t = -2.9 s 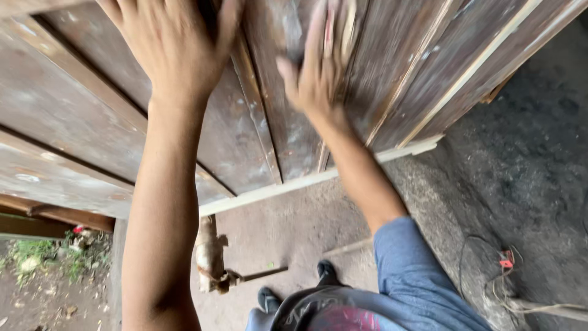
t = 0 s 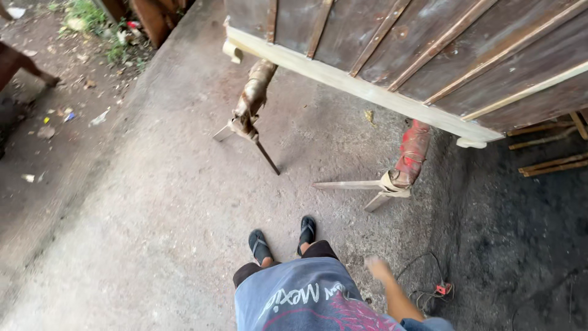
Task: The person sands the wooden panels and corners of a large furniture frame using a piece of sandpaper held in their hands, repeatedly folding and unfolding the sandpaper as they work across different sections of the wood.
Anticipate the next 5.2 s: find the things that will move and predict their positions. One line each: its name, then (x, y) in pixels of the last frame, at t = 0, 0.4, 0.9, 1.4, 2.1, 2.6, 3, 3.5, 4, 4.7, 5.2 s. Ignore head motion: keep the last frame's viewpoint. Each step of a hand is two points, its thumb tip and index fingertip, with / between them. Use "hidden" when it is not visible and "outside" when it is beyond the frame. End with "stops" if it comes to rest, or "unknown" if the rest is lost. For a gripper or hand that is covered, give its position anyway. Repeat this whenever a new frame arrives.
folded reddish sandpaper: hidden (343, 216) (386, 235) (339, 203) (330, 205) (330, 207) (347, 167) (354, 121) (333, 98) (344, 94) (413, 76)
left hand: (210, 288)/(203, 291) (263, 233)/(258, 226) (360, 272)/(362, 264) outside (331, 292)/(329, 284) (319, 212)/(320, 206) (329, 174)/(326, 173) (337, 124)/(332, 122) (319, 99)/(324, 97) (336, 92)/(334, 93) (416, 71)/(409, 64)
right hand: (354, 250)/(359, 256) (345, 224)/(342, 210) (386, 235)/(381, 223) (344, 210)/(337, 197) (336, 214)/(331, 199) (337, 210)/(335, 185) (346, 171)/(342, 151) (356, 124)/(348, 114) (327, 97)/(328, 92) (339, 95)/(343, 91) (413, 81)/(408, 82)

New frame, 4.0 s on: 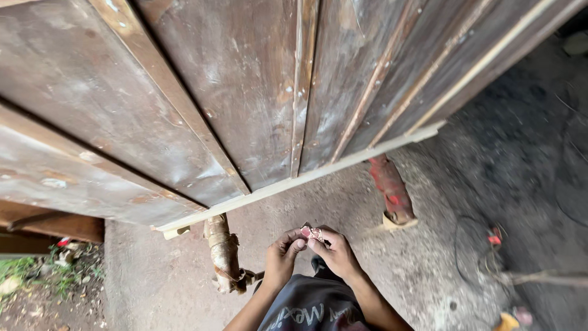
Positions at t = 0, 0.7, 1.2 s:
folded reddish sandpaper: (311, 234) (318, 225) (358, 189)
left hand: (303, 242)/(303, 233) (311, 230)/(310, 231) (359, 192)/(349, 186)
right hand: (310, 243)/(306, 235) (315, 230)/(314, 222) (360, 189)/(356, 190)

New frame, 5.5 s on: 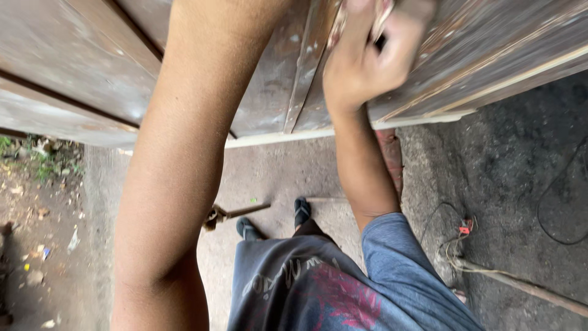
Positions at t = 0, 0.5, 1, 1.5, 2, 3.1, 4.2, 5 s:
folded reddish sandpaper: (354, 20) (322, 159) (354, 177) (335, 201) (350, 203) (302, 116) (313, 49) (362, 135)
right hand: (363, 18)/(363, 29) (320, 154)/(324, 159) (340, 184)/(356, 170) (320, 212)/(341, 191) (348, 206)/(361, 209) (294, 126)/(301, 110) (285, 77)/(302, 54) (349, 138)/(352, 128)

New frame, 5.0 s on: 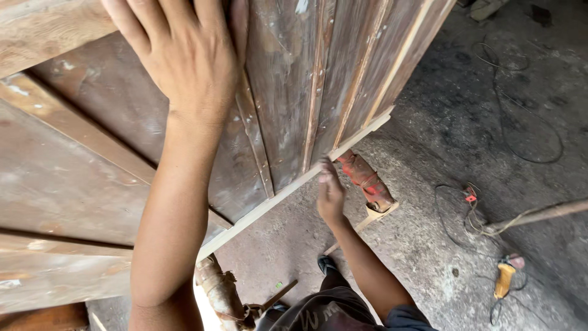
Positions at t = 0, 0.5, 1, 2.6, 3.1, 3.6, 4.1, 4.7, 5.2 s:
folded reddish sandpaper: (326, 169) (359, 158) (343, 173) (375, 186) (383, 190) (341, 112) (323, 63) (306, 36) (290, 54)
right hand: (319, 178)/(316, 170) (364, 158)/(365, 143) (349, 170)/(346, 152) (385, 184)/(382, 167) (388, 185)/(375, 166) (338, 119)/(337, 108) (315, 79)/(321, 60) (302, 50)/(308, 36) (287, 51)/(286, 41)

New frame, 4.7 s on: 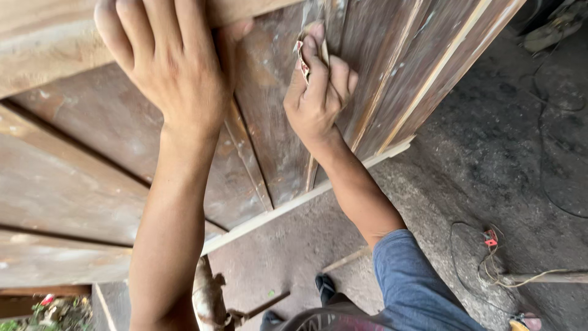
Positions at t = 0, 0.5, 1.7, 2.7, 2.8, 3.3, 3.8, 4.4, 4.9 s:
folded reddish sandpaper: (310, 51) (289, 66) (307, 85) (314, 34) (320, 23) (322, 77) (311, 27) (314, 26) (305, 34)
left hand: (241, 28)/outside (222, 13)/outside (219, 17)/outside (193, 32)/outside (189, 32)/outside (184, 27)/outside (189, 27)/outside (192, 24)/outside (174, 31)/outside
right hand: (304, 64)/(312, 51) (287, 62)/(286, 53) (300, 84)/(306, 68) (310, 39)/(312, 26) (314, 36)/(317, 25) (314, 71)/(317, 58) (302, 32)/(318, 1) (309, 42)/(316, 8) (306, 41)/(314, 2)

